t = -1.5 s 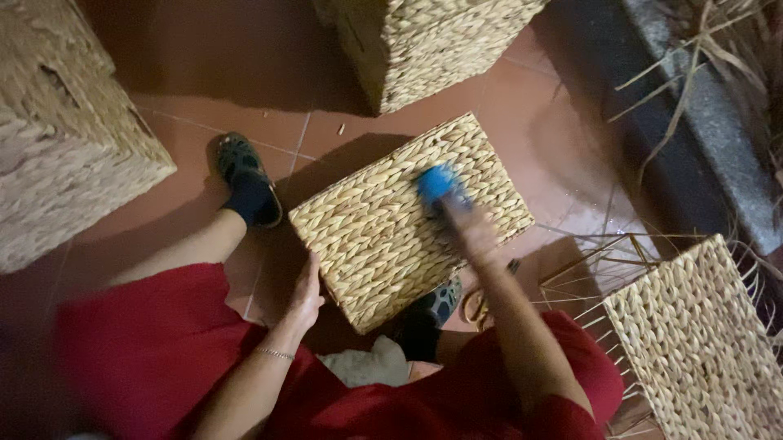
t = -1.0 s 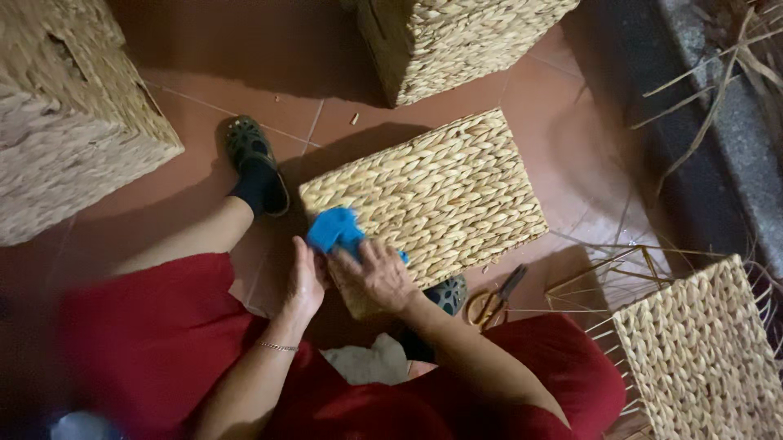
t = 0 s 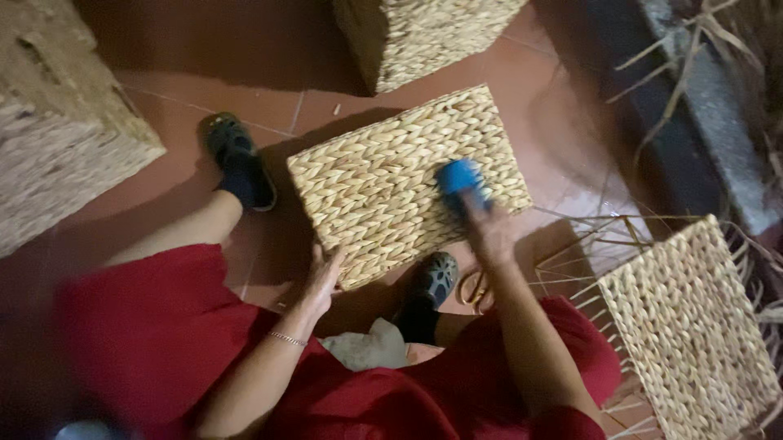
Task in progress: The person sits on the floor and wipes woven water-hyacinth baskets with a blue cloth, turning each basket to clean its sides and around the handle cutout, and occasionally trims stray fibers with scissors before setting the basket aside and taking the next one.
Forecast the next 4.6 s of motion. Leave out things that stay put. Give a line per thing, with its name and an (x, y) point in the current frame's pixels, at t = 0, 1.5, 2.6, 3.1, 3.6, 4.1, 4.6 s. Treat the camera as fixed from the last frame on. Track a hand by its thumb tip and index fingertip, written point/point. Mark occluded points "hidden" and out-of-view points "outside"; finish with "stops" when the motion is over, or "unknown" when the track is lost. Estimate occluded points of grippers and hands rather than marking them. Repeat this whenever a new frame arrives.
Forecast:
blue cloth: (460, 183) (400, 219) (495, 125) (357, 229) (397, 212) (424, 214) (410, 209)
left hand: (342, 242)/(332, 231) (329, 229)/(325, 216) (328, 238)/(325, 224) (307, 235)/(338, 236) (317, 230)/(327, 219) (318, 225)/(331, 216) (325, 224)/(332, 215)
right hand: (477, 224)/(464, 194) (427, 256)/(408, 233) (485, 139)/(500, 114) (388, 257)/(373, 226) (404, 247)/(410, 216) (439, 216)/(450, 197) (414, 249)/(427, 205)

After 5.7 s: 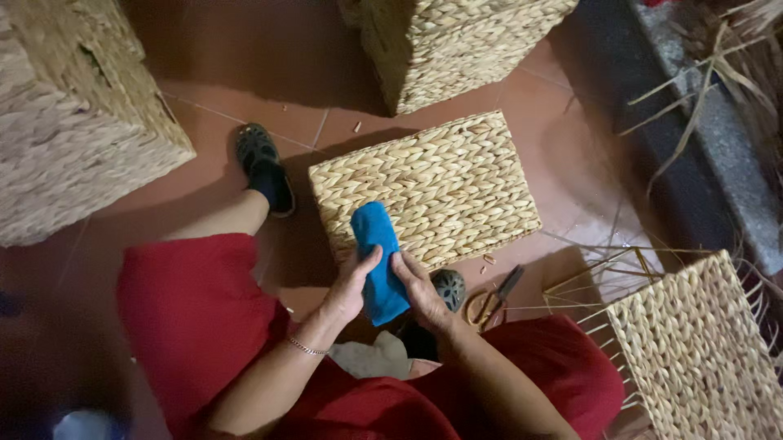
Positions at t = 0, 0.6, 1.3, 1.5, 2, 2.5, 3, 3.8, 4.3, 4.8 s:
blue cloth: (379, 260) (366, 260) (480, 197) (482, 208) (522, 206) (423, 239) (349, 246) (348, 223) (554, 201) (559, 194)
left hand: (376, 249)/(384, 237) (373, 247)/(369, 239) (365, 248)/(363, 239) (347, 237)/(346, 231) (343, 234)/(334, 224) (340, 234)/(342, 227) (316, 235)/(330, 232) (348, 244)/(344, 234) (363, 241)/(344, 229) (353, 235)/(341, 218)
right hand: (396, 254)/(386, 250) (383, 269)/(392, 244) (495, 241)/(496, 208) (488, 233)/(490, 208) (514, 230)/(537, 207) (456, 269)/(443, 238) (377, 276)/(365, 240) (387, 253)/(363, 222) (539, 210)/(557, 196) (551, 195)/(550, 188)

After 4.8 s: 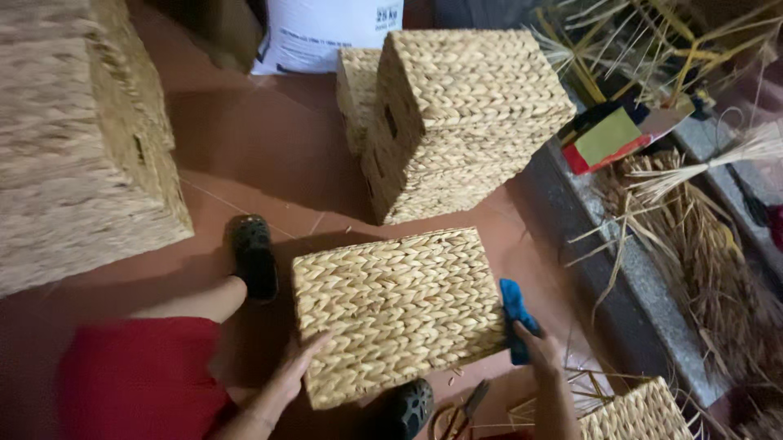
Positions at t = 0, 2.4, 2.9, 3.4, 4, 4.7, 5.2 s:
blue cloth: (516, 318) hidden (426, 292) (416, 296) (397, 268) (230, 213) (260, 248)
woven water-hyacinth basket: (398, 315) (405, 30) (412, 33) (371, 34) stops
woven water-hyacinth basket: (67, 153) (67, 153) (67, 153) (67, 153) (67, 153) (99, 227) (129, 254)
left hand: (330, 335)/(319, 317) (360, 50)/(343, 55) (359, 56)/(349, 59) (328, 83)/(321, 76) outside outside outside

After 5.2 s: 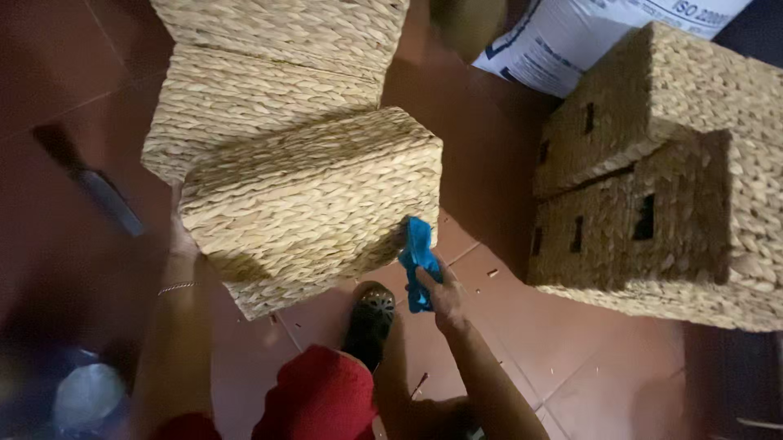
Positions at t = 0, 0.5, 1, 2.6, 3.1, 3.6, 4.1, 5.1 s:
blue cloth: (418, 262) (425, 306) (534, 415) (507, 384) outside (547, 411) (462, 390) outside
woven water-hyacinth basket: (312, 214) (361, 247) (428, 298) (512, 408) (512, 406) (513, 405) (524, 405) (507, 394)
left hand: (173, 167)/(212, 158) (259, 208)/(249, 194) (489, 270)/(451, 265) (443, 330)/(435, 304) (453, 336)/(448, 310) (450, 332)/(449, 310) (460, 330)/(459, 318) (450, 369)/(457, 360)
right hand: (418, 269)/(420, 258) (428, 305)/(421, 298) (539, 420)/(533, 401) outside/(516, 413) outside outside outside/(482, 426) outside

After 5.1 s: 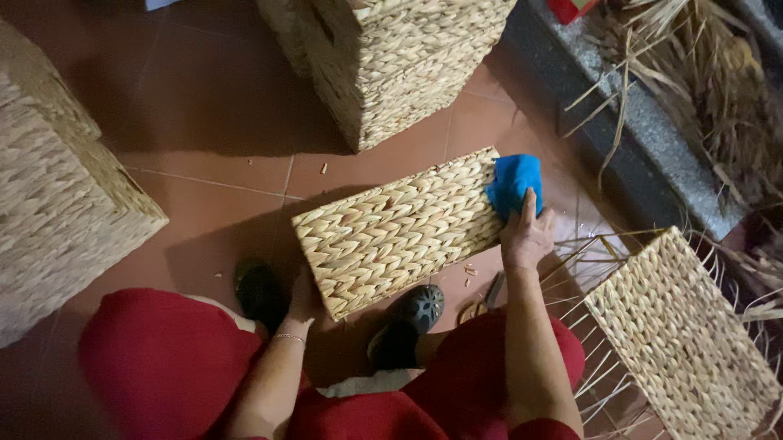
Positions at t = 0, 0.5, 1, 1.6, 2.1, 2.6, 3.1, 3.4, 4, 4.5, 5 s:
blue cloth: (515, 186) (530, 185) (538, 172) (527, 172) (594, 188) (556, 199) (578, 194) (585, 203) (600, 209) (443, 281) (517, 237)
woven water-hyacinth basket: (401, 232) (413, 225) (428, 192) (472, 230) (464, 231) (461, 235) (466, 244) (470, 243) (465, 243) (494, 235) (482, 248)
left hand: (328, 256)/(338, 245) (315, 244)/(340, 236) (361, 244)/(350, 218) (448, 312)/(395, 244) (453, 318)/(397, 248) (449, 318)/(391, 254) (411, 239)/(397, 220) (437, 200)/(421, 210) (451, 213)/(429, 235) (445, 200)/(430, 213) (440, 203)/(428, 216)
right hand: (513, 212)/(531, 190) (522, 206)/(541, 186) (540, 195)/(556, 168) (511, 216)/(526, 186) (574, 218)/(599, 196) (552, 242)/(565, 212) (568, 226)/(592, 204) (570, 230)/(603, 209) (592, 238)/(616, 213) (460, 335)/(460, 300) (517, 289)/(525, 251)

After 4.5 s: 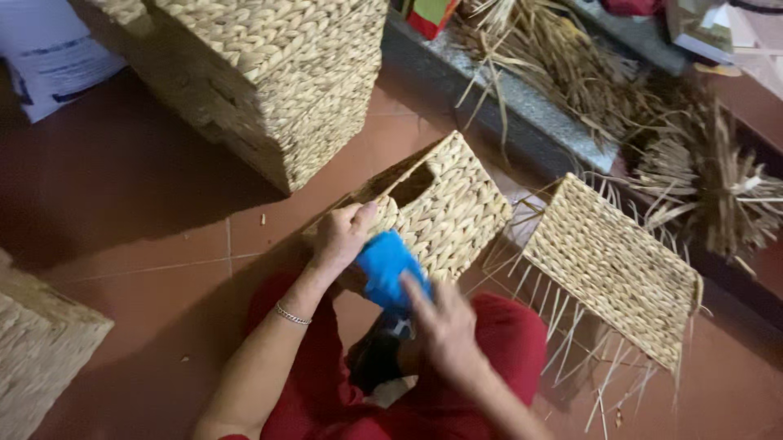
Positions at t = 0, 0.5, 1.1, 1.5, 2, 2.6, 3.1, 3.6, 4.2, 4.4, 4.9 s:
blue cloth: (391, 270) (440, 213) (491, 177) (398, 254) (496, 219) (412, 226) (434, 235) (301, 298) (338, 247) (276, 255) (413, 212)
woven water-hyacinth basket: (422, 220) (417, 234) (408, 230) (415, 215) (402, 210) (343, 231) (331, 270) (344, 265) (353, 257) (352, 259) (348, 267)
left hand: (372, 204)/(364, 220) (368, 207)/(363, 223) (362, 202)/(357, 213) (354, 196)/(351, 207) (333, 187)/(343, 193) (271, 292)/(282, 279) (251, 331)/(261, 319) (262, 323)/(281, 314) (268, 313)/(284, 307) (267, 314)/(283, 308) (268, 326)/(281, 316)
right hand: (422, 311)/(410, 280) (455, 257)/(448, 222) (496, 202)/(504, 177) (439, 284)/(423, 256) (501, 228)/(498, 218) (412, 252)/(425, 219) (436, 254)/(444, 234) (335, 333)/(322, 310) (361, 283)/(350, 253) (324, 269)/(306, 253) (414, 235)/(413, 214)

